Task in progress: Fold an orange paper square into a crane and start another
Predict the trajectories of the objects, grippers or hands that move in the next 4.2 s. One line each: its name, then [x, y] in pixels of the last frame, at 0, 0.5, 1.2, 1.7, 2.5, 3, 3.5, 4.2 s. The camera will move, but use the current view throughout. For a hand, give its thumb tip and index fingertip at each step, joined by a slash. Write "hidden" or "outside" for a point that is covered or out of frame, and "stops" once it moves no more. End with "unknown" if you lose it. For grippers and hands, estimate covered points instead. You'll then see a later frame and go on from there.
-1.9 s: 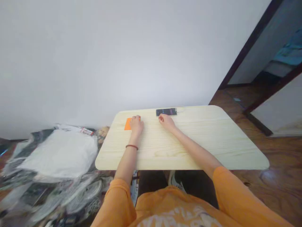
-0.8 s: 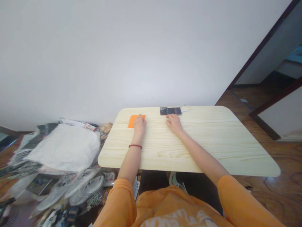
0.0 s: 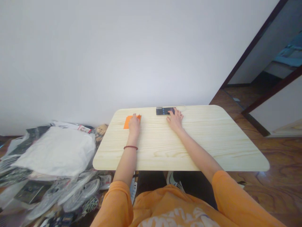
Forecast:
orange paper square: [131, 121] [132, 121] [133, 121] [134, 120] [166, 109] [172, 119] [172, 118] [179, 118]
left hand: [136, 118]/[135, 115] [136, 118]/[137, 115] [136, 119]/[137, 116] [136, 117]/[137, 115] [159, 107]/[154, 107] [169, 117]/[166, 114] [170, 118]/[170, 116] [174, 117]/[174, 116]
right hand: [168, 117]/[168, 112] [161, 118]/[160, 112] [163, 117]/[163, 110] [163, 117]/[163, 110] [175, 108]/[171, 109] [177, 120]/[175, 111] [176, 125]/[173, 119] [178, 119]/[182, 117]

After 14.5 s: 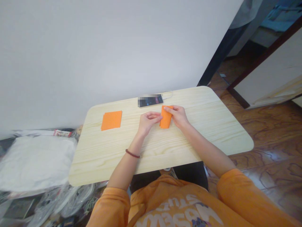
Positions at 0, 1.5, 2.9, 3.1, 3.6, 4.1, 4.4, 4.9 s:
orange paper square: [166, 117] [165, 118] [158, 111] [157, 110] [156, 109] [160, 112] [158, 111] [161, 113]
left hand: [163, 117]/[160, 115] [164, 119]/[162, 116] [157, 112]/[155, 109] [156, 112]/[153, 109] [154, 112]/[152, 108] [158, 114]/[156, 110] [157, 113]/[154, 109] [159, 115]/[157, 110]
right hand: [164, 108]/[166, 111] [162, 110]/[162, 111] [158, 115]/[159, 117] [159, 113]/[160, 116] [160, 109]/[163, 116] [163, 108]/[166, 113] [161, 109]/[165, 115] [161, 107]/[165, 111]

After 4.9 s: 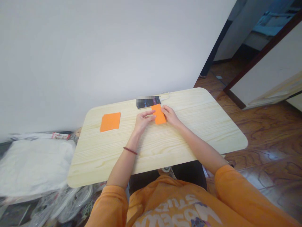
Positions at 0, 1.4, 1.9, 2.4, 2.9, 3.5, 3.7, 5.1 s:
left hand: [156, 116]/[155, 112] [151, 114]/[149, 108] [151, 114]/[150, 109] [151, 112]/[153, 111] stops
right hand: [159, 109]/[162, 112] [159, 112]/[156, 110] [157, 113]/[158, 114] [158, 111]/[161, 110] [157, 112]/[159, 111] [158, 112]/[160, 112] stops

